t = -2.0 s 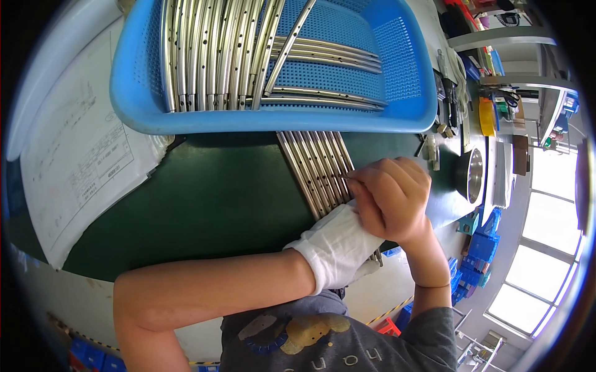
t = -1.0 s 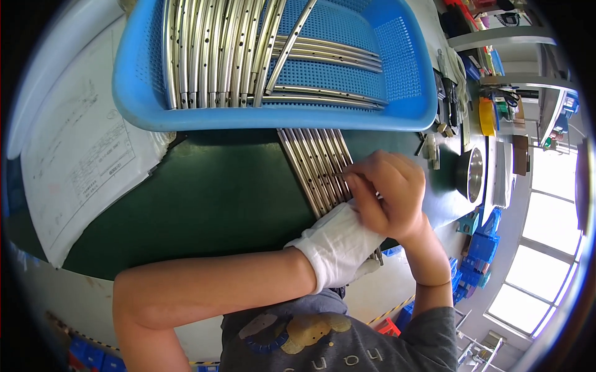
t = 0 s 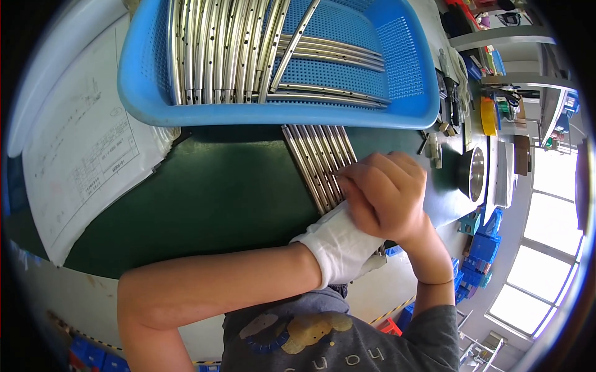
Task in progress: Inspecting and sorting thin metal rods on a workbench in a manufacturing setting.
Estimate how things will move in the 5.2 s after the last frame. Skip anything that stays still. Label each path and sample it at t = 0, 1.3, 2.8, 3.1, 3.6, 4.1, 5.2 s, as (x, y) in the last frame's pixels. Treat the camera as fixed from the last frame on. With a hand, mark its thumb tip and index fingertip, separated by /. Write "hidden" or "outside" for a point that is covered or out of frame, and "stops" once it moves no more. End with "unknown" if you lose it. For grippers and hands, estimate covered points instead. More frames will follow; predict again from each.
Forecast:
small metal gauge pin: (333, 174) (328, 176) (336, 166) (335, 164) (333, 160) hidden (380, 226)
bunch of drilled steel rods: (332, 187) (329, 186) (330, 175) (326, 175) (328, 175) (331, 190) (332, 185)
left hand: (381, 260)/(382, 227) (377, 252)/(386, 224) (374, 244)/(368, 222) (377, 243)/(372, 216) (372, 233)/(371, 213) (323, 250)/(335, 224) (364, 229)/(371, 227)
right hand: (349, 180)/(350, 175) (332, 181)/(350, 180) (342, 162)/(359, 175) (339, 177)/(361, 187) (344, 148)/(352, 171) (326, 148)/(339, 166) (397, 215)/(385, 234)

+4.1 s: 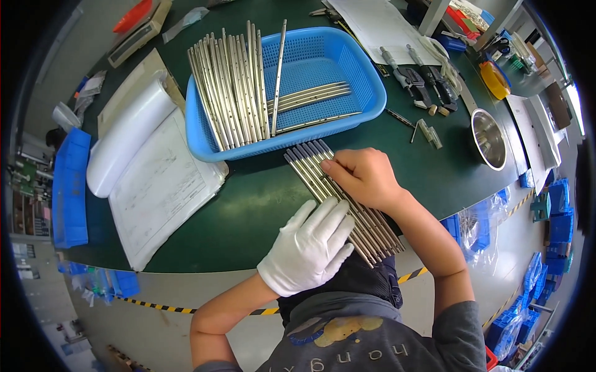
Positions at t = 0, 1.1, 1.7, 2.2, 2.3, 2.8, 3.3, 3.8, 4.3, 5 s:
small metal gauge pin: hidden (355, 202) (365, 257) (363, 242) (355, 244) (345, 243) (351, 241) (417, 268) (402, 224) (332, 186)
drilled steel rod: hidden (341, 216) (344, 252) (318, 236) (324, 237) (327, 239) (334, 241) (390, 195) (375, 179) hidden
left hand: (345, 247)/(347, 221) (349, 210)/(362, 211) (346, 263)/(360, 277) (320, 242)/(343, 234) (328, 244)/(343, 229) (337, 245)/(334, 220) (340, 245)/(335, 219) (397, 188)/(407, 182) (368, 255)/(369, 215) (380, 265)/(388, 220)
right hand: (325, 165)/(345, 177) (361, 189)/(372, 212) (373, 253)/(395, 262) (365, 248)/(384, 250) (358, 247)/(378, 251) (345, 246)/(374, 253) (349, 245)/(376, 251) (433, 258)/(419, 281) (412, 226)/(413, 231) (338, 185)/(360, 190)

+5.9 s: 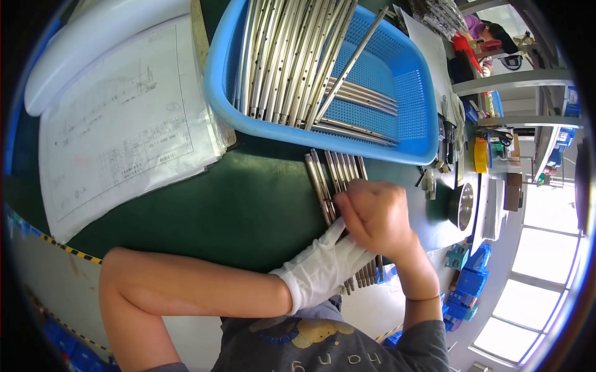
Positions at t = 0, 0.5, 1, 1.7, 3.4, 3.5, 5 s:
small metal gauge pin: (332, 200) (344, 198) (334, 198) hidden (432, 163) (432, 162) hidden
bunch of drilled steel rods: (341, 214) (345, 210) (342, 211) (338, 206) (348, 100) stops
drilled steel rod: (349, 65) (349, 65) (349, 65) (349, 65) (349, 65) (349, 65) (491, 34)
left hand: (350, 281)/(369, 244) (356, 282)/(374, 244) (357, 282)/(375, 245) (360, 252)/(378, 236) (355, 170)/(393, 118) (355, 161)/(392, 110) (506, 22)/(489, 57)
right hand: (342, 197)/(360, 212) (353, 199)/(369, 212) (341, 196)/(359, 209) (404, 181)/(409, 200) (424, 181)/(436, 167) (424, 180)/(438, 166) (387, 178)/(390, 162)

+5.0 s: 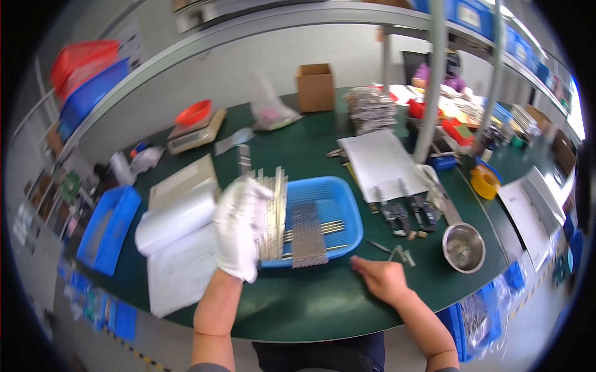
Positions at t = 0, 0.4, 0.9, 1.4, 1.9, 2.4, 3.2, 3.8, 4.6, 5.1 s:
small metal gauge pin: hidden (320, 218) (295, 215) (298, 216) (298, 218) (278, 245) (268, 253) (261, 261) (258, 265) (257, 266)
drilled steel rod: (246, 200) (273, 233) (282, 246) (279, 241) (281, 241) (241, 228) (223, 228) stops
left hand: (247, 186)/(267, 196) (272, 225)/(294, 222) (285, 242)/(298, 230) (285, 239)/(298, 228) (288, 241)/(296, 225) (220, 202)/(240, 203) (189, 197)/(196, 197) (192, 198)/(199, 195) unknown
right hand: (361, 270)/(354, 259) (330, 225)/(329, 220) (310, 223)/(305, 214) (316, 224)/(307, 217) (317, 224)/(308, 214) (289, 244)/(290, 243) (290, 259)/(279, 250) (284, 264)/(272, 257) (282, 266)/(268, 260) (277, 272)/(264, 263)

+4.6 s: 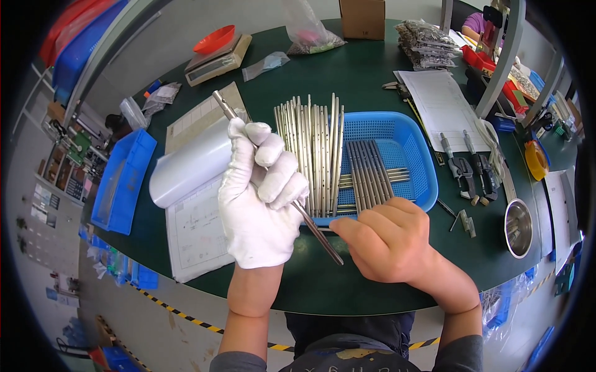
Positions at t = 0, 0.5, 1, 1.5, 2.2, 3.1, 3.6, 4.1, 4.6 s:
small metal gauge pin: (325, 229) (321, 229) (326, 232) (323, 239) (321, 238) (393, 175) (389, 174) (549, 148) (538, 137)
drilled steel rod: (280, 178) (278, 178) (273, 187) (270, 188) (272, 185) (369, 224) (339, 215) (288, 198) (342, 187)
right hand: (355, 230)/(343, 224) (346, 236)/(334, 226) (352, 233)/(342, 226) (350, 240)/(340, 229) (344, 242)/(332, 232) (414, 183)/(415, 174) (404, 190)/(407, 173) (551, 165)/(547, 141) (543, 154)/(541, 136)

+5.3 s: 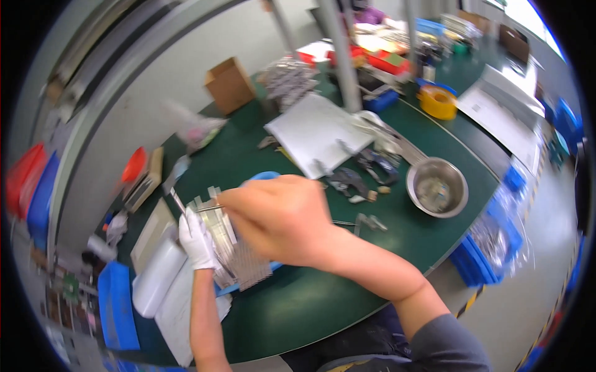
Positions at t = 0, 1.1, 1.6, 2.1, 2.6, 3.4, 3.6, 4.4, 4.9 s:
small metal gauge pin: (210, 207) (226, 226) (228, 226) (223, 273) (230, 283) (228, 285) (227, 284) (225, 288) (226, 293)
drilled steel rod: (194, 228) (232, 261) (234, 262) (184, 266) (184, 268) (179, 267) (180, 266) (177, 273) (176, 272)
left hand: (185, 215)/(195, 214) (231, 255)/(250, 251) (234, 256)/(250, 247) (159, 254)/(171, 252) (157, 257)/(152, 253) (157, 252)/(163, 249) (154, 252)/(159, 244) (147, 256)/(147, 250) (151, 252)/(149, 254)
right hand: (232, 207)/(227, 202) (252, 223)/(233, 221) (252, 226)/(233, 221) (247, 268)/(231, 265) (249, 276)/(234, 275) (251, 284)/(234, 283) (244, 284)/(245, 283) (246, 287)/(233, 284) (246, 289)/(230, 289)

